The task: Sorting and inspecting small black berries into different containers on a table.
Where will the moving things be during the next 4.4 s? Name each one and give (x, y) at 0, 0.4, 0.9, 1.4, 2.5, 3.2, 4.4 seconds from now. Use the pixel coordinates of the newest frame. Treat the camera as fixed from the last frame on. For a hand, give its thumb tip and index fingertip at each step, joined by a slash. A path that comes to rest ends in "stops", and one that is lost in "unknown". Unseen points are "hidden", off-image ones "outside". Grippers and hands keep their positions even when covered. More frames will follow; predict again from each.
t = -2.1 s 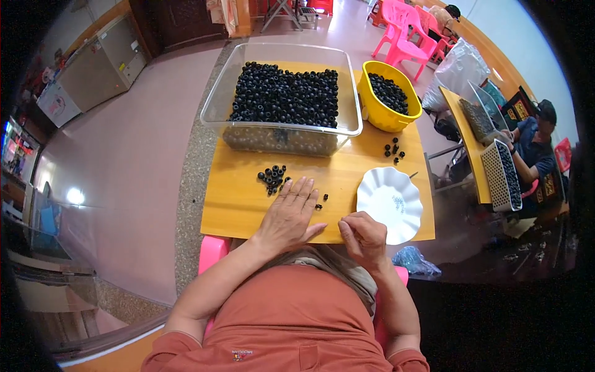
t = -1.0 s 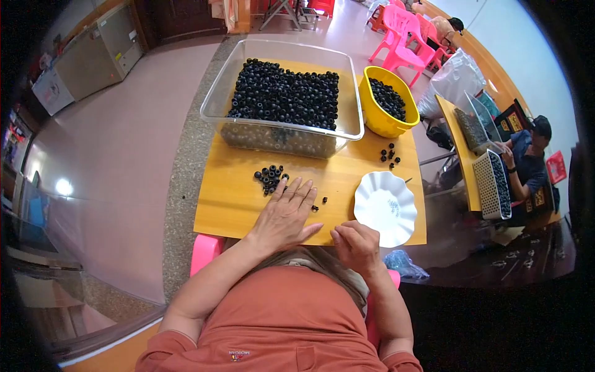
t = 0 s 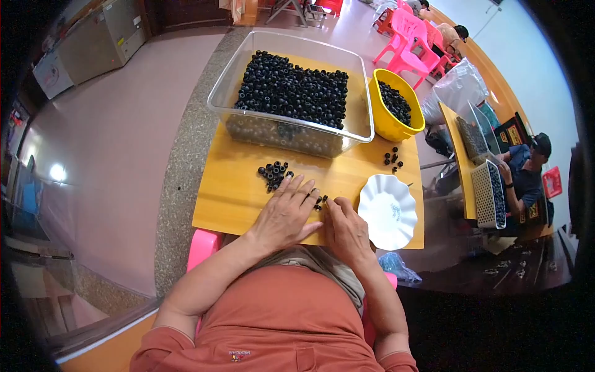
small black bead: hidden hidden hidden (273, 165) (271, 164) (274, 165) (321, 210)
left hand: (318, 224)/(317, 192) (315, 217)/(312, 190) (293, 187)/(289, 175) (272, 168)/(272, 164) (270, 167)/(270, 163) (273, 168)/(272, 163) (316, 211)/(321, 213)
right hand: (331, 219)/(332, 201) (331, 216)/(330, 199) (330, 217)/(329, 203) (329, 217)/(328, 204) (326, 199)/(324, 187) (303, 214)/(299, 202) (319, 221)/(328, 212)

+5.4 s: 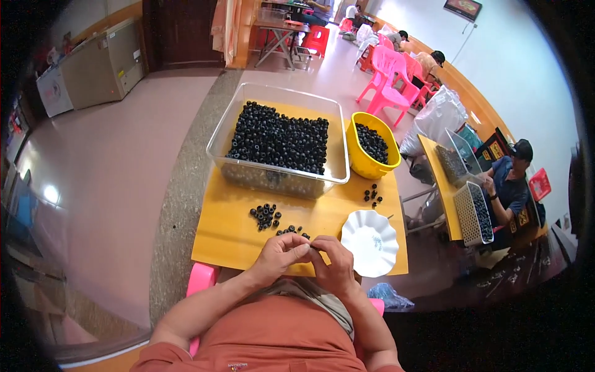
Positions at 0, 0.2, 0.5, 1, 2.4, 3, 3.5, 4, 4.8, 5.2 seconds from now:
small black bead: (311, 246) (312, 246) (316, 245) (313, 247) (312, 250) (313, 251) hidden hidden (314, 249) (303, 237)
left hand: (305, 246)/(310, 245) (304, 244)/(310, 243) (306, 246)/(310, 245) (306, 246)/(309, 242) (307, 250)/(309, 245) (307, 251)/(309, 247) (308, 252)/(309, 247) (308, 253)/(309, 248) (297, 237)/(297, 234) (280, 221)/(281, 219)

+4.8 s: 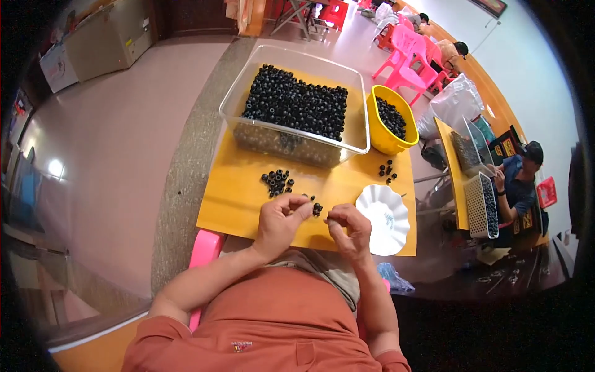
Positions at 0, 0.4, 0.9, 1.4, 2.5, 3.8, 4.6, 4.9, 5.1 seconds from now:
small black bead: hidden hidden hidden (307, 196) (325, 232) (327, 233) (332, 238) stops
small black bead: (326, 221) (315, 208) (319, 207) hidden hidden hidden hidden hidden hidden
left hand: (310, 208)/(310, 205) (293, 190)/(293, 187) (297, 191)/(297, 187) (305, 201)/(306, 193) (322, 236)/(323, 229) (323, 238)/(324, 232) (327, 241)/(329, 236) stops
right hand: (331, 222)/(332, 217) (323, 214)/(323, 207) (332, 208)/(331, 204) (338, 231)/(339, 227) (396, 231)/(397, 226) (392, 234)/(394, 229) (348, 243)/(350, 239) (336, 243)/(338, 239) (337, 244)/(339, 240)

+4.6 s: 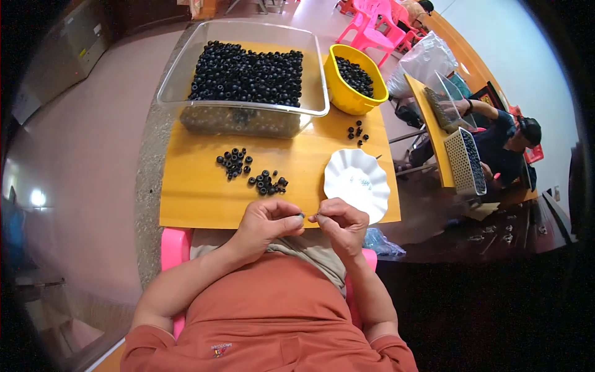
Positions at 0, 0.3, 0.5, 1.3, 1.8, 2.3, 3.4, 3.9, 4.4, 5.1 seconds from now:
small black bead: (302, 215) (300, 214) (303, 216) (301, 213) (298, 210) (300, 211) (278, 186) (262, 170) (264, 170) (267, 173)
left hand: (297, 219)/(298, 213) (295, 217)/(297, 211) (296, 218)/(298, 212) (293, 213)/(295, 210) (292, 213)/(293, 207) (294, 216)/(294, 211) (272, 189)/(272, 185) (255, 173)/(254, 169) (256, 174)/(257, 170) (259, 176)/(258, 172)
right hand: (320, 218)/(322, 214) (308, 219)/(309, 215) (308, 221)/(310, 217) (302, 222)/(303, 214) (300, 223)/(301, 210) (298, 224)/(301, 211) (300, 206)/(300, 194) (289, 201)/(291, 191) (286, 196)/(288, 188) (298, 199)/(295, 190)

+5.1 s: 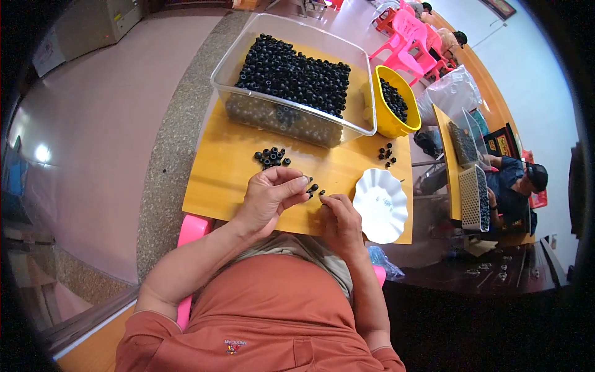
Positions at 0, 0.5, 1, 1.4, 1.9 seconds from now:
small black bead: (308, 179) (310, 183) (312, 186) (314, 188) (316, 191)
round black bead: (322, 202) (328, 207) (332, 204) (336, 204) (341, 202)
left hand: (300, 180)/(299, 176) (303, 184)/(302, 180) (306, 188)/(305, 183) (307, 189)/(306, 184) (308, 192)/(308, 188)
right hand: (327, 208)/(326, 199) (329, 208)/(329, 204) (336, 206)/(333, 200) (338, 207)/(337, 198) (343, 207)/(339, 196)

